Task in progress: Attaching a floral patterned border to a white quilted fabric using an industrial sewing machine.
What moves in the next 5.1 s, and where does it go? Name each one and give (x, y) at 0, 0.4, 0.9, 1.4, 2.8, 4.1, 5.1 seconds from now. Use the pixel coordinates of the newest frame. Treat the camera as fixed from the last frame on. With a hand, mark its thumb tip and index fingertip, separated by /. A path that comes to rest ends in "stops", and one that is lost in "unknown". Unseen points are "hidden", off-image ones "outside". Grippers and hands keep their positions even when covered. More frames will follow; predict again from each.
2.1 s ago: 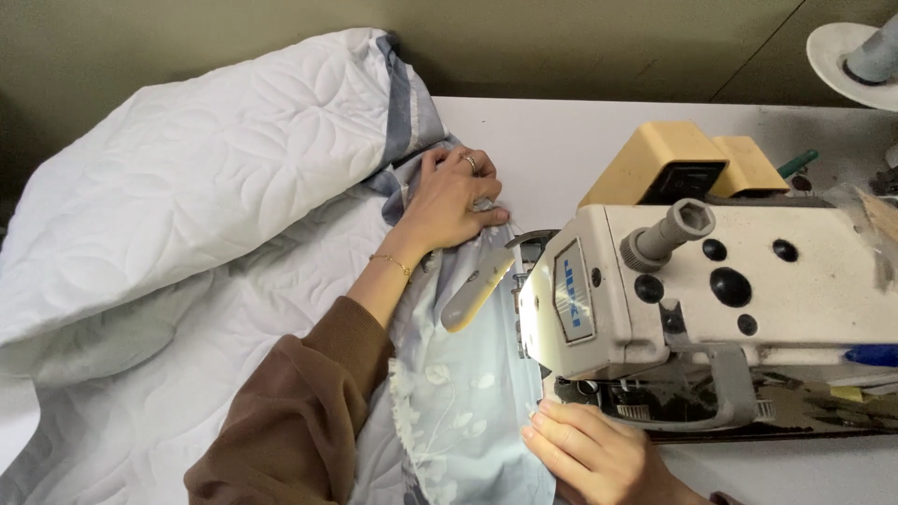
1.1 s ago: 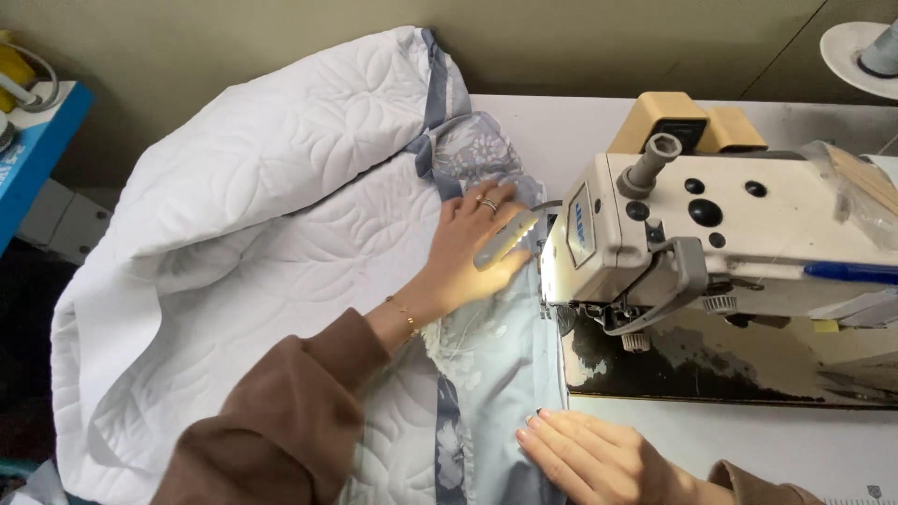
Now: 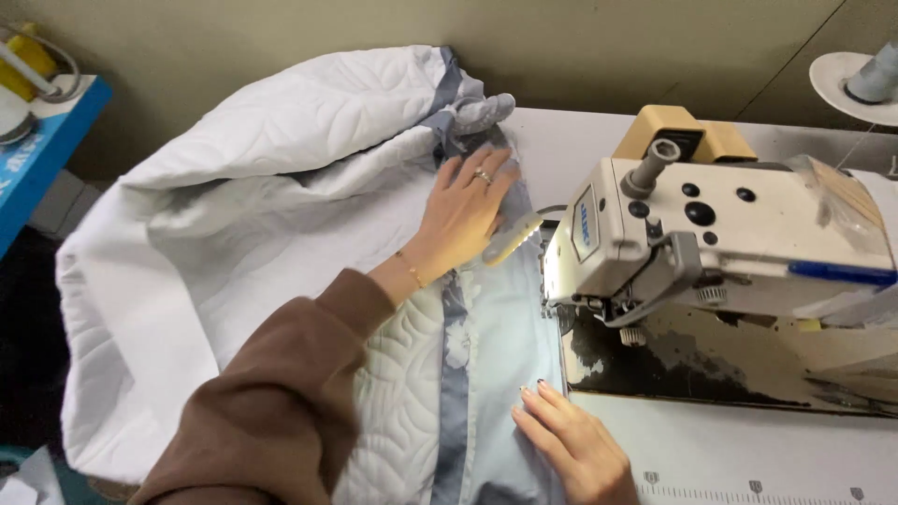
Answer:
white quilted fabric: (274, 245) (292, 310) (310, 333) (322, 353) (261, 452) (250, 486) (249, 481)
blue-grey floral border strip: (498, 323) (505, 376) (496, 398) (487, 421) outside outside outside
left hand: (494, 213)/(512, 173) (331, 413)/(303, 342) (253, 278)/(257, 251) (225, 278)/(244, 259) outside outside outside
right hand: (545, 451)/(515, 413) outside unknown

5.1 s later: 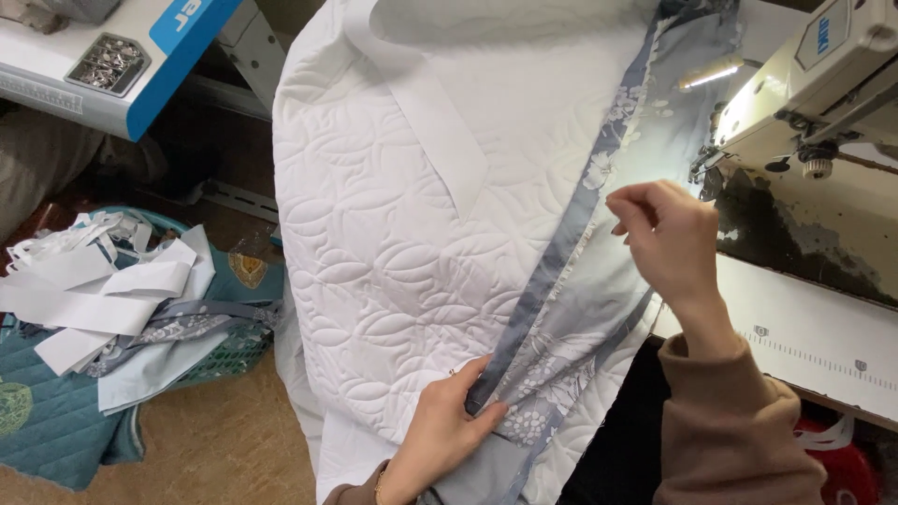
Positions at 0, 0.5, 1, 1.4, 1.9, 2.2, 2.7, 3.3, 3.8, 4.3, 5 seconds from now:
white quilted fabric: (428, 224) (434, 204) (430, 210) (434, 213) (416, 229) (419, 238) (413, 256) (409, 268) (405, 289) (401, 289) (397, 301)
blue-grey floral border strip: (596, 274) (601, 257) (624, 219) (634, 207) (595, 277) (588, 293) (578, 320) (577, 321) (577, 343) (572, 327) (562, 332)
loose white thread: hidden hidden hidden hidden (580, 399) (548, 434) (571, 503) outside outside (529, 448) outside
left hand: (499, 406)/(500, 362) (499, 408)/(498, 365) (500, 407)/(499, 363) (500, 415)/(501, 377) (506, 450)/(503, 437) (501, 475)/(510, 455) (469, 492)/(457, 492) (465, 502)/(449, 504) outside/(473, 463) outside/(464, 444) outside
right hand: (614, 201)/(614, 210) (608, 140)/(613, 147) (526, 283)/(530, 282) (559, 249)/(563, 256) (596, 404)/(594, 419) (554, 426)/(551, 434) outside/(585, 461) outside outside/(452, 498) (533, 432)/(532, 440) outside

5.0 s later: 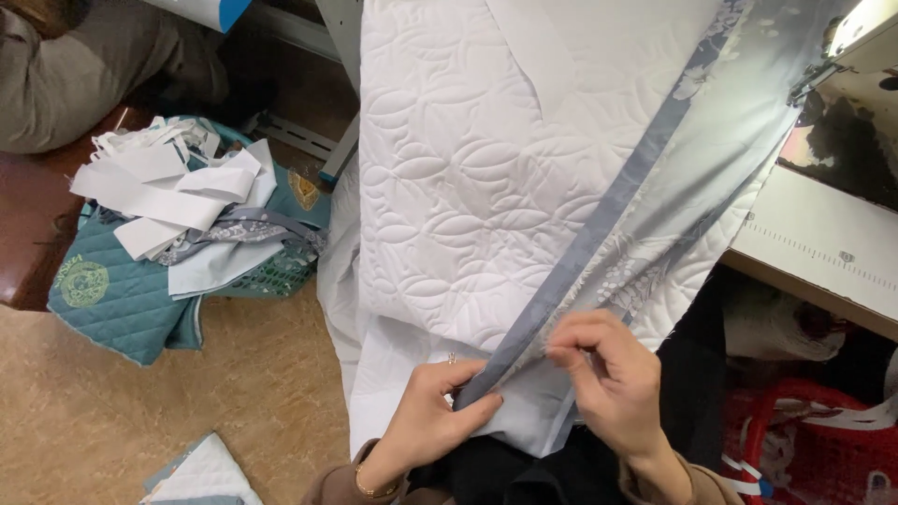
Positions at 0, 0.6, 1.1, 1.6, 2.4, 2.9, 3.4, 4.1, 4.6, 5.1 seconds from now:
white quilted fabric: (491, 168) (482, 181) (479, 192) (479, 206) (483, 210) (487, 197) (510, 141) (483, 105) (585, 12) outside
blue-grey floral border strip: (659, 203) (640, 224) (637, 232) (625, 249) (635, 260) (666, 258) (687, 230) (644, 200) (789, 97) (779, 97)
loose white thread: (550, 351) (531, 385) (519, 386) (487, 412) (629, 413) (589, 439) hidden hidden hidden hidden
left hand: (495, 397)/(504, 388) (480, 413)/(492, 399) (468, 428)/(470, 433) (460, 455)/(468, 449) (503, 454)/(481, 462) (521, 457)/(486, 462) (555, 350)/(547, 357) (516, 376)/(523, 362) unknown
right hand: (556, 344)/(555, 350) (533, 376)/(535, 381) (530, 373)/(525, 378) (494, 399)/(490, 401) (647, 407)/(639, 419) (594, 453)/(598, 458) outside (838, 200)/(836, 179) (788, 188)/(783, 180) (764, 222)/(757, 202)

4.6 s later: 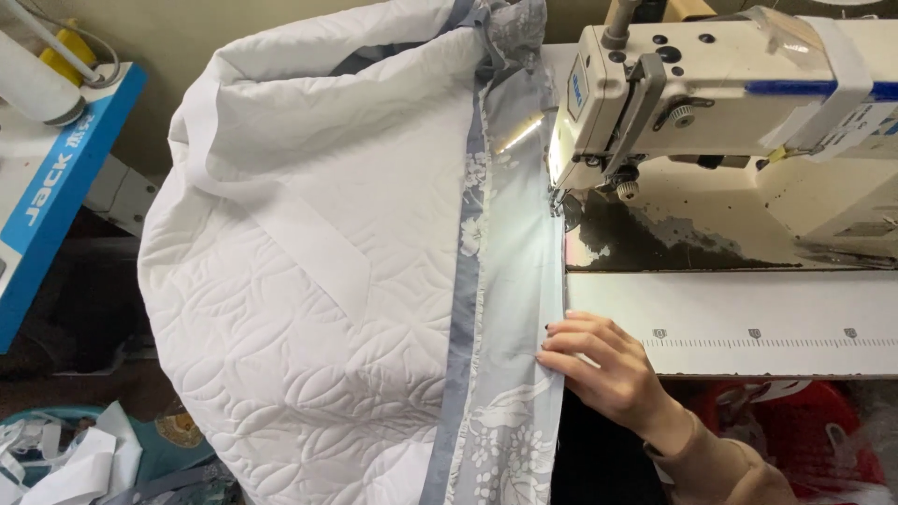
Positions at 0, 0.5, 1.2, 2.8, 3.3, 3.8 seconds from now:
white quilted fabric: (316, 267) (325, 242) (318, 192) (360, 233) (350, 240) (331, 253)
blue-grey floral border strip: (512, 281) (514, 266) (514, 246) hidden hidden (505, 273)
right hand: (549, 364)/(543, 356) (555, 387)/(541, 369) unknown

